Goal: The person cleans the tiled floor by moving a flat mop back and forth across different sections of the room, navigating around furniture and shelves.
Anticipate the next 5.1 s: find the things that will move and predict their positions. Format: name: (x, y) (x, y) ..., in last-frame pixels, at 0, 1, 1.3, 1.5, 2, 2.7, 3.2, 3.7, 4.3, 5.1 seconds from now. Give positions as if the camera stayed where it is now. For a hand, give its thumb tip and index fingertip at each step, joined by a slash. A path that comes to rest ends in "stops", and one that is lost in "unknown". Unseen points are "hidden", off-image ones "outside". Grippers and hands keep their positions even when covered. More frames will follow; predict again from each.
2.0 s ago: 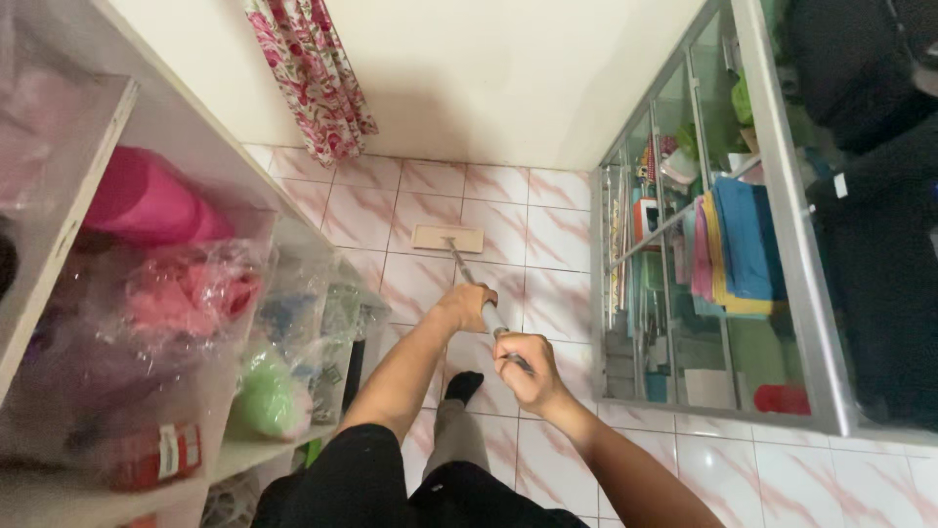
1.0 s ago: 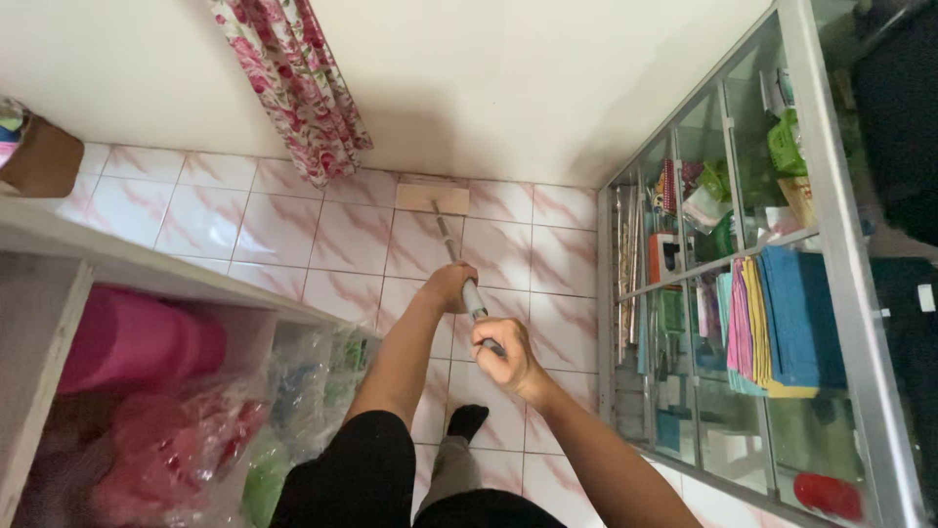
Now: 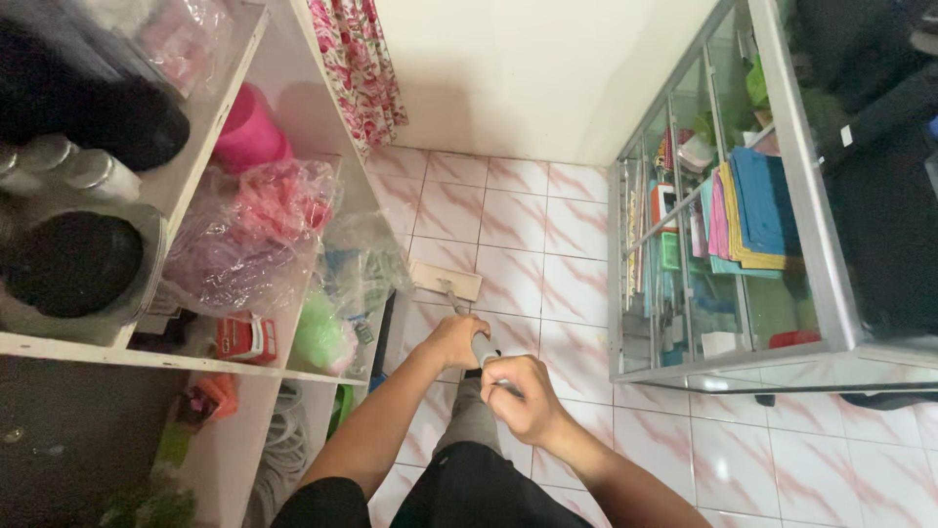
flat mop with grey handle: (463, 311) (439, 159) (442, 150) (443, 166) (470, 271) (535, 350) (540, 294) (564, 333) (734, 502) (616, 420)
left hand: (488, 358)/(486, 339) (451, 218)/(454, 208) (454, 205)/(455, 192) (462, 221)/(461, 207) (506, 318)/(498, 296) (565, 378)/(564, 364) (556, 327)/(553, 311) (582, 365)/(578, 354) (745, 485)/(729, 469) (628, 407)/(616, 395)
right hand: (492, 390)/(492, 391) (435, 206)/(442, 206) (436, 184)/(443, 184) (454, 203)/(460, 203) (513, 347)/(518, 342) (632, 454)/(637, 444) (628, 378)/(623, 370) (682, 439)/(681, 427) outside (791, 503)/(776, 478)

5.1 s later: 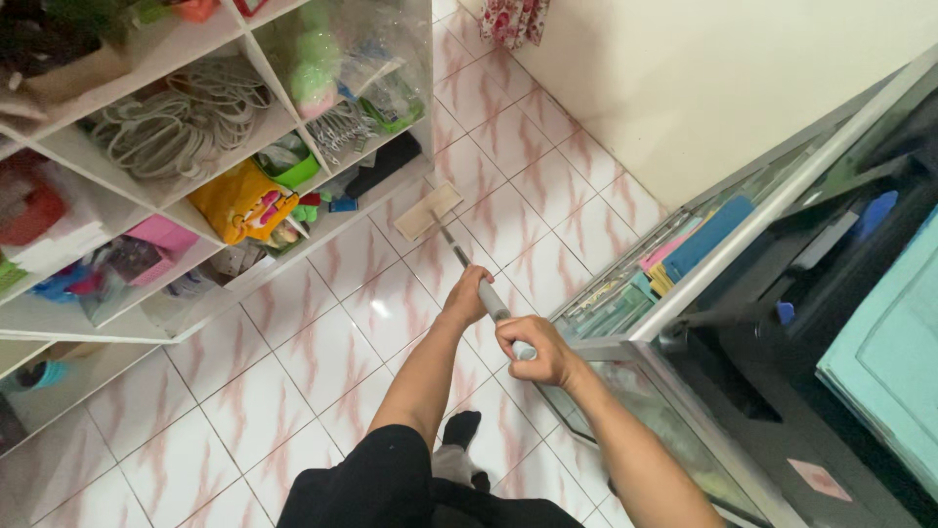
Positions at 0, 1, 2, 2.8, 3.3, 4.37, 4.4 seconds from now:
flat mop with grey handle: (463, 260) (507, 370) (491, 384) (454, 327) (555, 514) (464, 430) (457, 421)
left hand: (491, 296)/(490, 279) (524, 396)/(523, 376) (519, 399)/(516, 381) (475, 354)/(478, 337) (578, 509)/(574, 488) (498, 429)/(494, 416) (491, 420)/(487, 407)
right hand: (514, 369)/(522, 352) (565, 518)/(573, 494) (581, 527)/(583, 497) (510, 464)/(518, 444) outside outside outside/(574, 521)

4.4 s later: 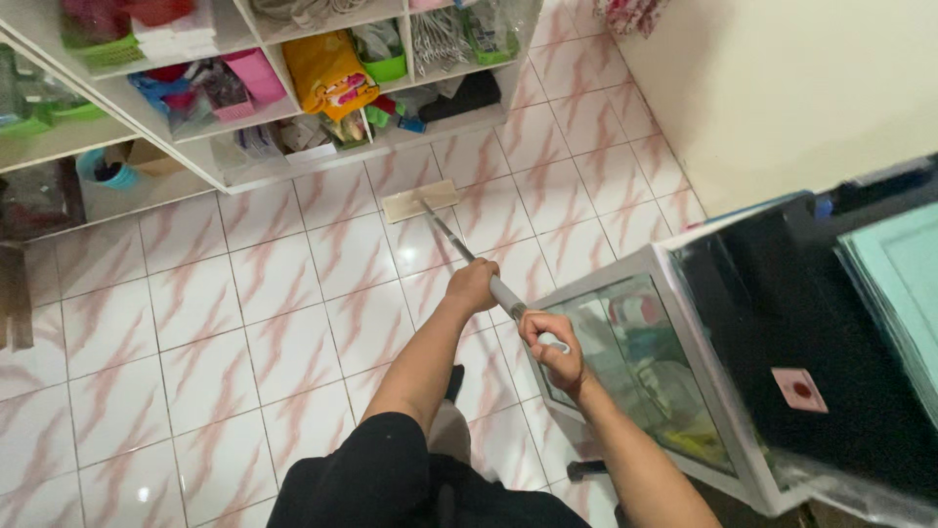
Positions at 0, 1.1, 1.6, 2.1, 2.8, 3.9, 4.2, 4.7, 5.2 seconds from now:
flat mop with grey handle: (467, 255) (471, 308) (529, 459) (458, 389) (402, 279) (453, 147) (501, 118) (493, 117) (435, 135)
left hand: (495, 291)/(495, 280) (502, 340)/(498, 327) (566, 465)/(562, 450) (487, 406)/(487, 386) (430, 313)/(427, 302) (516, 164)/(493, 194) (553, 130)/(537, 156) (533, 118)/(516, 134) (460, 144)/(451, 168)
right hand: (537, 357)/(543, 346) (547, 411)/(552, 401) outside outside/(522, 518) (407, 333)/(409, 312) (457, 205)/(454, 198) (501, 159)/(500, 158) (492, 148)/(490, 156) (432, 197)/(431, 182)

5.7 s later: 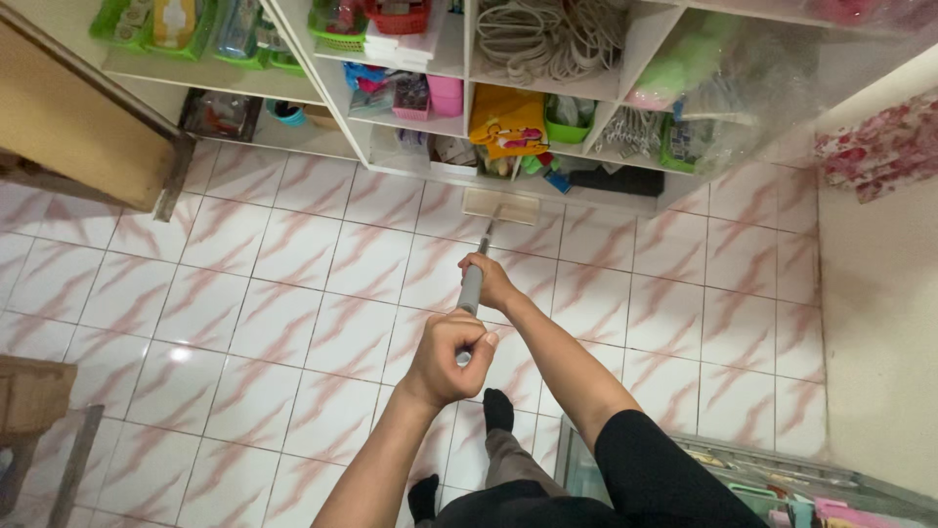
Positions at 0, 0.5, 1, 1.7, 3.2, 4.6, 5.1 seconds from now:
flat mop with grey handle: (481, 254) (469, 280) (463, 357) (582, 287) (543, 215) (450, 460) (448, 436)
left hand: (491, 337)/(469, 358) (480, 367)/(461, 385) (453, 486)/(432, 500) (597, 379)/(568, 387) (583, 260)/(559, 277) outside outside
right hand: (462, 284)/(464, 274) (462, 295)/(464, 290) (462, 367)/(466, 361) (568, 305)/(568, 296) (521, 250)/(522, 239) (456, 443)/(458, 449) (455, 424)/(455, 417)

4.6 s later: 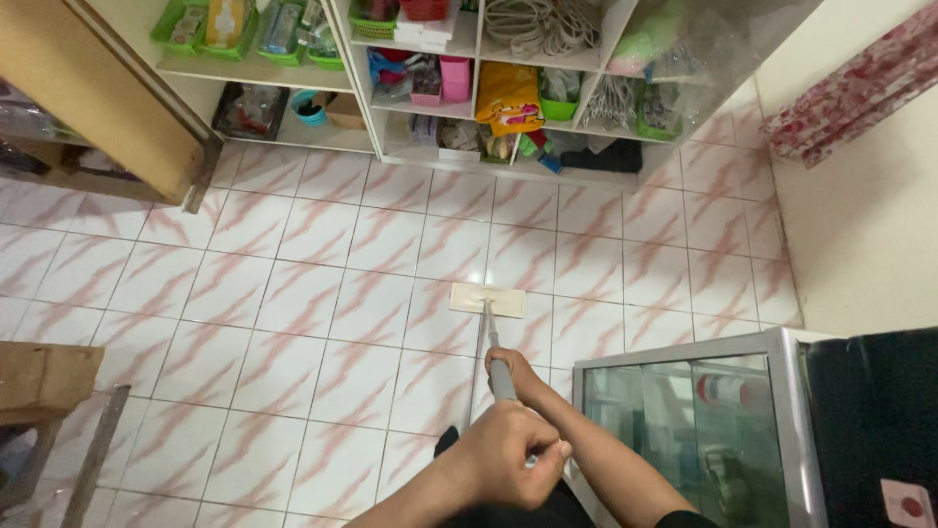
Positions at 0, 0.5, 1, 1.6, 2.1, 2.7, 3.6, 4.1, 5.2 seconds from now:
flat mop with grey handle: (495, 349) (488, 339) (492, 448) outside outside outside outside outside (533, 366)
left hand: (564, 452)/(536, 464) (533, 429)/(515, 439) outside outside outside outside outside outside (546, 420)/(550, 404)
right hand: (489, 369)/(492, 373) (487, 349)/(486, 345) (488, 475)/(484, 463) outside outside outside outside outside (549, 476)/(553, 474)

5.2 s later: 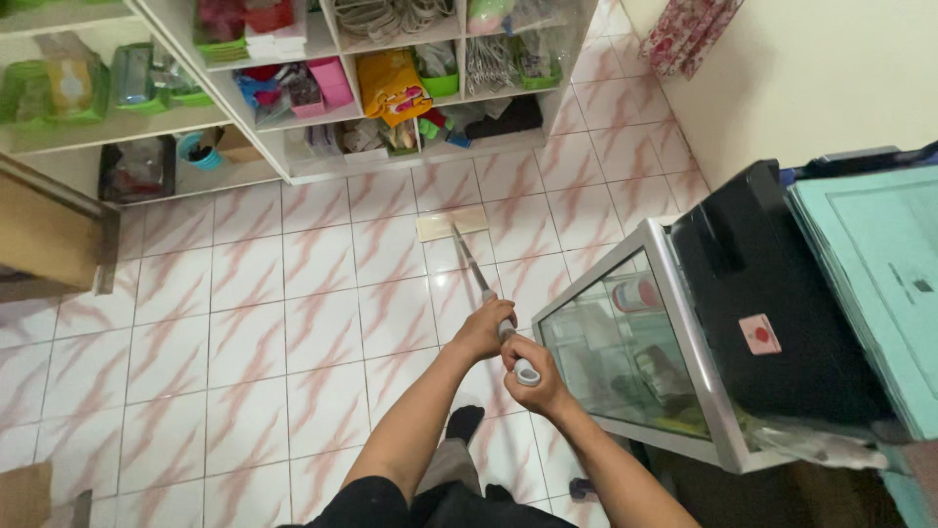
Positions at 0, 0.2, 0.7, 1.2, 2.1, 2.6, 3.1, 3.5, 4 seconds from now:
flat mop with grey handle: (482, 285) (472, 241) (459, 223) (488, 318) outside (489, 484) outside outside outside
left hand: (514, 338)/(513, 322) (494, 297)/(496, 282) (463, 276)/(475, 258) (492, 358)/(505, 346) outside (493, 503)/(506, 495) outside outside outside
right hand: (516, 369)/(517, 364) (489, 318)/(491, 311) (450, 296)/(463, 292) (494, 435)/(515, 437) outside outside outside outside outside

